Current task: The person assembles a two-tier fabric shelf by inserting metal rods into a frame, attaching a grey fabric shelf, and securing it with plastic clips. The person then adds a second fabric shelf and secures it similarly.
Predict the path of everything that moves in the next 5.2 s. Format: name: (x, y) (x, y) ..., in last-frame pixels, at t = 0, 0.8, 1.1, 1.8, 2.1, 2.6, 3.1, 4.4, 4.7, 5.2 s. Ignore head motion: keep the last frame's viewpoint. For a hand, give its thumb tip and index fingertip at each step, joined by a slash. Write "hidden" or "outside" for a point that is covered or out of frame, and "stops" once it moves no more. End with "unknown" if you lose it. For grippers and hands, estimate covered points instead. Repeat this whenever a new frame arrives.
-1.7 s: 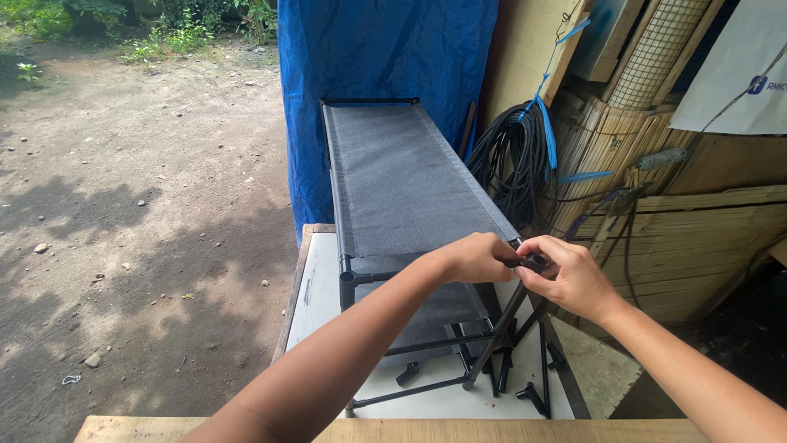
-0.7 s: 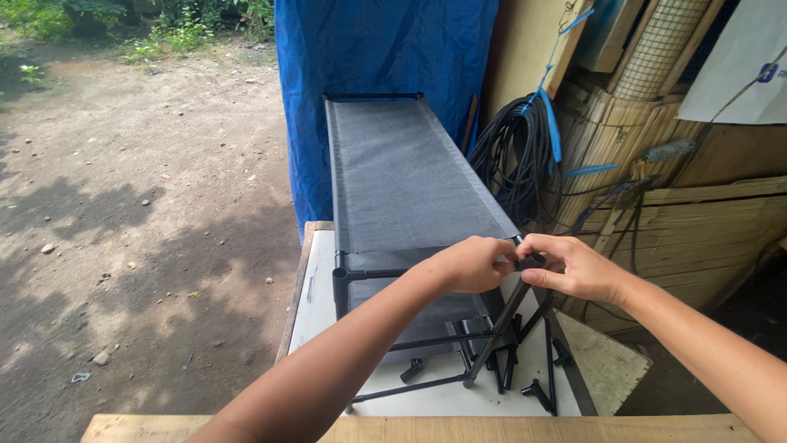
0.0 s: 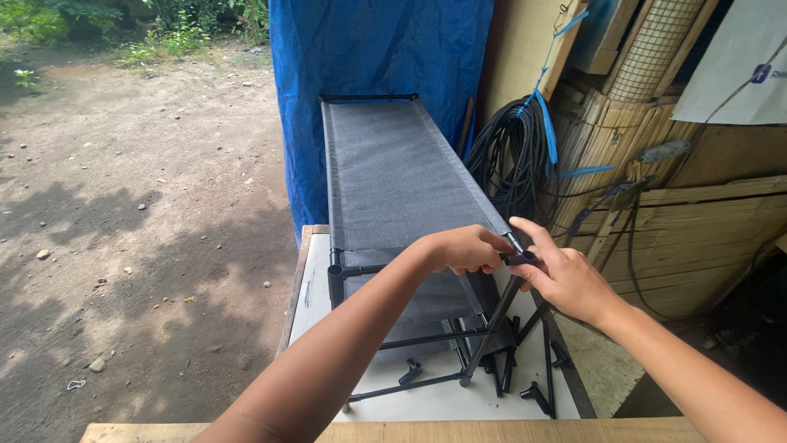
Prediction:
left hand: (502, 265)/(509, 270) (484, 251)/(492, 250) (509, 250)/(525, 235) (504, 253)/(516, 243) (512, 255)/(512, 253) (515, 259)/(519, 250) (507, 253)/(506, 246) (352, 219)/(360, 237) (350, 233)/(365, 241) (353, 232)/(366, 239)
right hand: (518, 269)/(518, 223) (527, 253)/(524, 235) (538, 244)/(521, 254) (546, 236)/(526, 248) (546, 218)/(531, 250) (533, 224)/(522, 245) (570, 247)/(556, 262) (519, 266)/(518, 255) (532, 260)/(521, 255) (532, 254)/(522, 255)

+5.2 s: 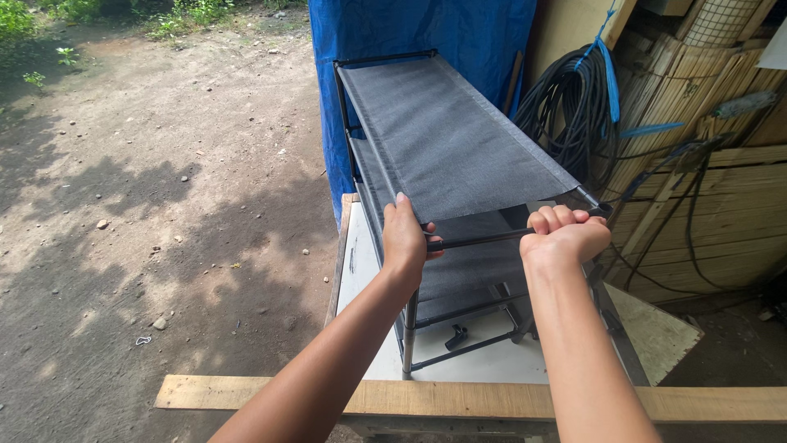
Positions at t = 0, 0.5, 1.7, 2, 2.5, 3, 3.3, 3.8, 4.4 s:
grey fabric shelf rack with black frame: (459, 197) (455, 198) (473, 183) (466, 184) (464, 184) (465, 186) (461, 189) (472, 184) (459, 187)
left hand: (399, 200)/(410, 208) (409, 200)/(415, 214) (550, 224)/(541, 222) (546, 222)/(535, 223) (532, 223)/(526, 222) (528, 224)/(520, 230) (523, 223)/(518, 225) (582, 264)/(572, 249) (584, 255)/(569, 247)
right hand: (589, 222)/(579, 223) (591, 221)/(571, 219) (590, 217)/(580, 205) (585, 219)/(570, 211) (583, 203)/(572, 224) (572, 208)/(551, 217) (579, 220)/(569, 193) (610, 203)/(588, 203) (601, 170)/(583, 189)

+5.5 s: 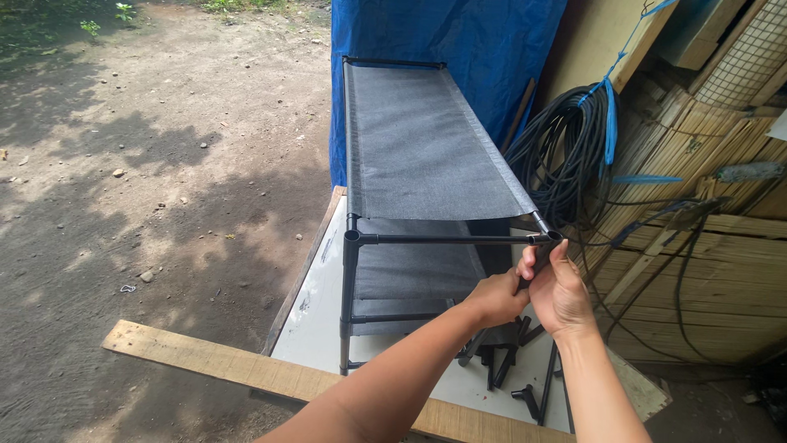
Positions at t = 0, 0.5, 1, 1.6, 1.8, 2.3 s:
left hand: (530, 292)/(520, 284) (524, 301)/(515, 295) (562, 264)/(548, 244) (563, 258)/(553, 226) (543, 256)/(551, 217) (531, 253)/(542, 198)
right hand: (566, 243)/(532, 244) (561, 253)/(535, 248) (550, 266)/(531, 261) (557, 249)/(534, 249) (563, 239)/(527, 244) (549, 221)/(523, 239)

